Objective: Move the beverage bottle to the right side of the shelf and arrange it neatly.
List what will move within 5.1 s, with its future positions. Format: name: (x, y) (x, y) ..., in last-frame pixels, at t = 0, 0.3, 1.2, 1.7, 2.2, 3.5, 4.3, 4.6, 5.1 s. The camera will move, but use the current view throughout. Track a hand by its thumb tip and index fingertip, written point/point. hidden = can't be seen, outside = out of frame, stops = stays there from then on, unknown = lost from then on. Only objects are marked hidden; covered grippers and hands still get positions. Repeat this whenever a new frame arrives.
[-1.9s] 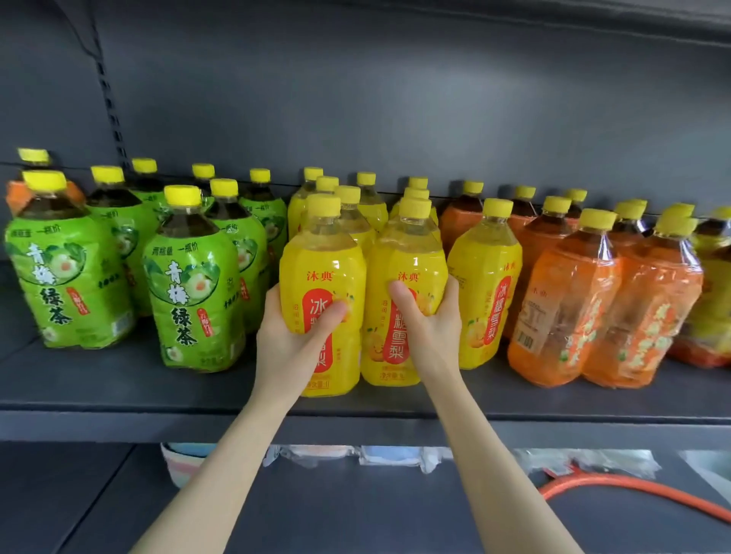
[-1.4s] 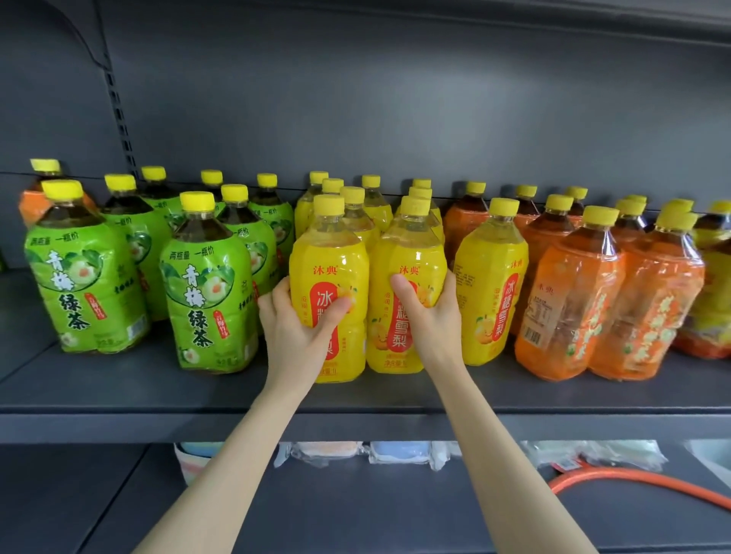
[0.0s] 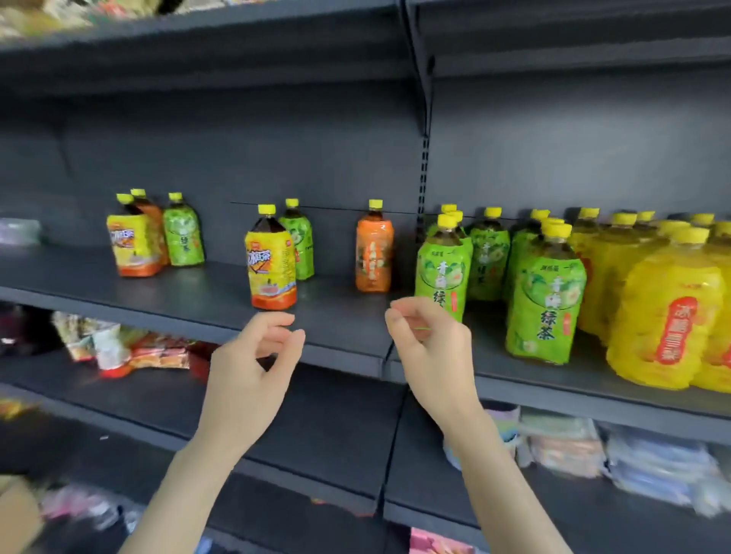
yellow-label iced black tea bottle: (271, 260) (271, 260) (256, 252) (194, 250) (155, 243) (205, 317) outside hidden hidden
yellow-label iced black tea bottle: (132, 238) (132, 238) (132, 238) (132, 238) (129, 234) (190, 294) outside outside outside
left hand: (301, 333)/(301, 320) (227, 287)/(228, 278) (236, 246)/(250, 243) (177, 239)/(198, 239) (129, 229)/(108, 227) (170, 276)/(203, 273) outside outside unknown
right hand: (392, 309)/(388, 308) (302, 272)/(301, 271) (250, 232)/(271, 238) (194, 225)/(211, 237) (158, 226)/(172, 232) (200, 280)/(248, 305) outside unknown

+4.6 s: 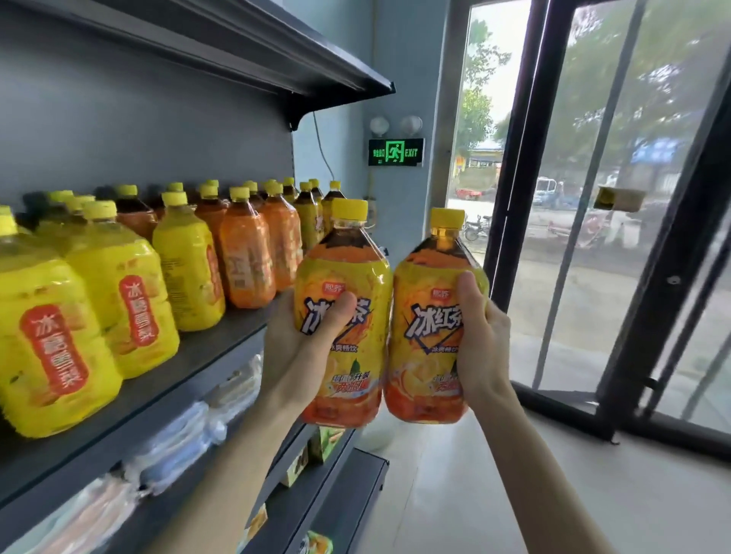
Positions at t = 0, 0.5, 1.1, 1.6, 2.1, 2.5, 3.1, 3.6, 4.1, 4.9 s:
yellow-label iced black tea bottle: (437, 320) (425, 240) (365, 215) (364, 210) (365, 209) (368, 210) (397, 205) hidden hidden hidden
yellow-label iced black tea bottle: (344, 318) (338, 252) (335, 221) (336, 219) (338, 217) (342, 217) (377, 210) hidden hidden hidden
right hand: (455, 275)/(431, 292) (434, 213)/(420, 232) (366, 201)/(357, 212) (358, 203)/(346, 210) (354, 202)/(344, 209) (355, 216)/(352, 207) (342, 225)/(335, 232) (172, 336)/(155, 343) unknown

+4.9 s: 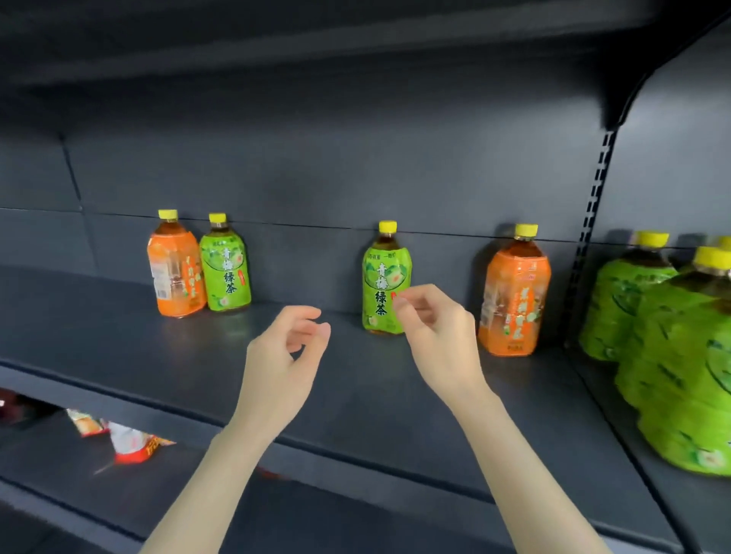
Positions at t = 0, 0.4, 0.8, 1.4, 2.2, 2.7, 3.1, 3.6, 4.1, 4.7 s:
green plum tea bottle: (386, 280) (386, 280) (386, 277) (298, 281) (295, 281) (285, 287) (279, 287) (336, 319) outside outside
green plum tea bottle: (225, 264) (225, 264) (225, 264) (225, 264) (235, 264) (229, 280) (229, 283) (271, 296) (539, 469) outside
left hand: (325, 326)/(325, 315) (308, 292)/(307, 284) (297, 314)/(300, 298) (248, 337)/(262, 319) (244, 256)/(219, 225) (223, 274)/(212, 246) (216, 271)/(226, 269) (238, 281)/(277, 277) (558, 504)/(549, 421) outside
right hand: (398, 296)/(394, 297) (360, 272)/(376, 269) (346, 272)/(407, 266) (256, 281)/(307, 273) (258, 284)/(302, 268) (250, 278)/(288, 275) (249, 264)/(279, 272) (302, 286)/(341, 292) outside outside

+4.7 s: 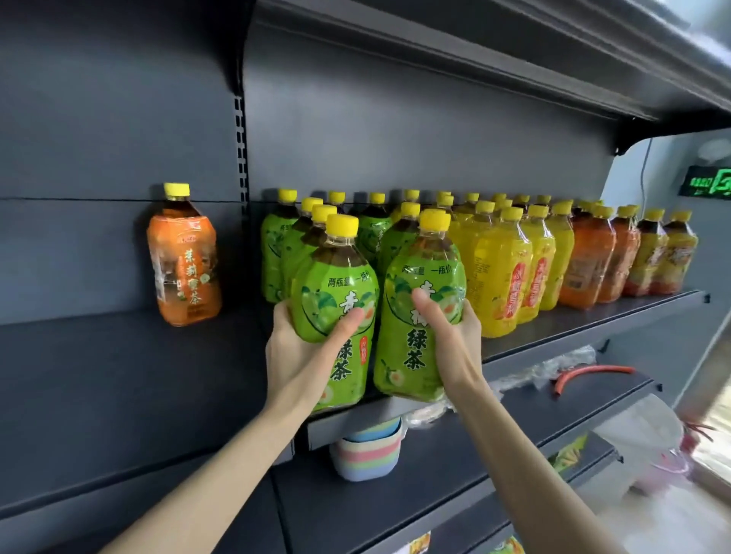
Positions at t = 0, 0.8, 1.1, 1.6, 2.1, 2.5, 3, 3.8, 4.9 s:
green plum tea bottle: (421, 308) (398, 291) (398, 288) (395, 287) (400, 286) (400, 286) hidden hidden hidden
green plum tea bottle: (333, 316) (342, 306) (339, 302) stops
orange jasmine honey tea bottle: (184, 257) (184, 257) (184, 257) (184, 257) (184, 257) (184, 257) (185, 257) (113, 282) outside
left hand: (361, 313)/(316, 292) (361, 296)/(318, 276) (356, 290)/(315, 273) (362, 295)/(318, 283) (269, 309)/(267, 317) (17, 356)/(26, 364) (21, 348)/(26, 338) (27, 346)/(0, 292) outside
right hand: (409, 291)/(429, 280) (411, 276)/(420, 269) (415, 275)/(421, 263) (413, 284)/(424, 265) (353, 294)/(340, 301) (145, 301)/(152, 311) (132, 269)/(180, 253) (37, 290)/(123, 263) outside

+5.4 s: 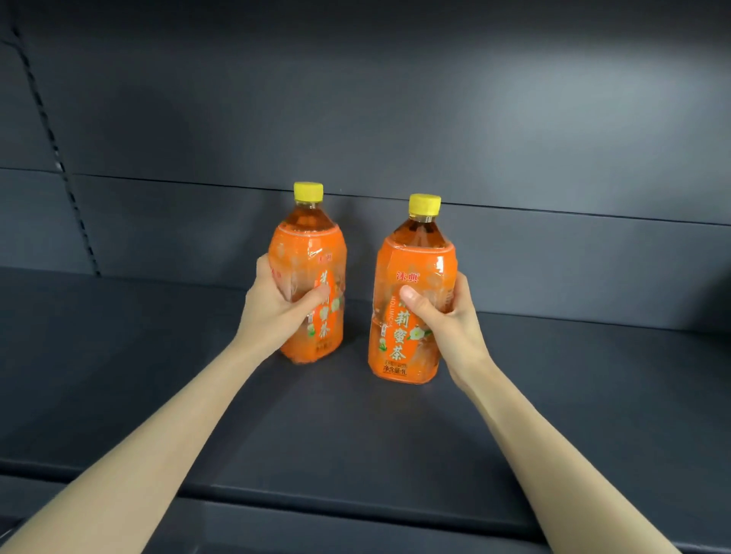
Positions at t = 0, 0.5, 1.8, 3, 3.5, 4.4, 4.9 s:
orange jasmine honey tea bottle: (412, 292) (453, 311) hidden hidden outside outside outside
orange jasmine honey tea bottle: (307, 275) (353, 306) hidden outside outside outside outside
left hand: (329, 283)/(291, 251) (351, 294)/(343, 275) unknown
right hand: (401, 293)/(426, 265) (453, 290)/(458, 279) unknown

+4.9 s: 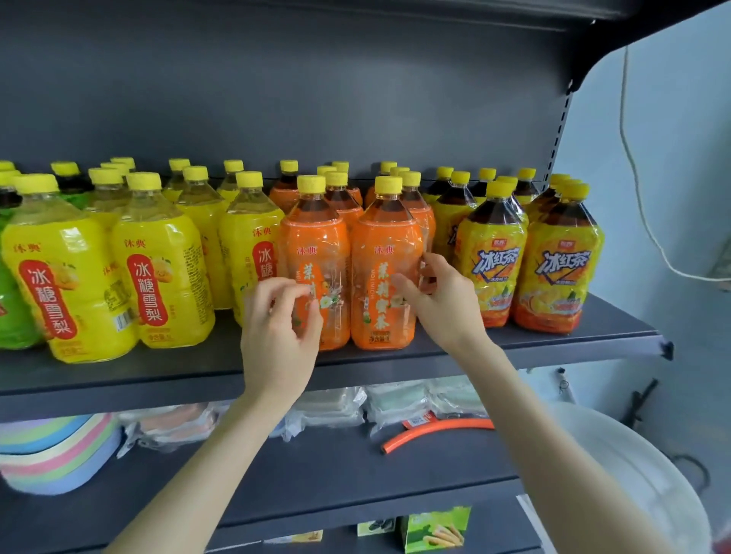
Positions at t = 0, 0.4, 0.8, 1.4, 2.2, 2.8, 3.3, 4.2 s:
yellow-label iced black tea bottle: (560, 260) (560, 260) (560, 260) (553, 263) (604, 266) (552, 261) stops
yellow-label iced black tea bottle: hidden hidden (616, 218) (616, 218) (616, 218) (589, 237) (619, 241) (595, 235)
left hand: (318, 296)/(306, 286) (472, 279)/(464, 286) (548, 281)/(540, 269) (521, 218)/(471, 198) (654, 252)/(589, 222) (602, 245)/(528, 221) (607, 244)/(545, 230) (604, 243)/(543, 230)
right hand: (391, 270)/(413, 255) (550, 263)/(535, 266) (638, 269)/(632, 274) (564, 224)/(574, 197) (651, 219)/(621, 220) (578, 229)/(569, 220) (602, 242)/(590, 225) (587, 239)/(579, 224)

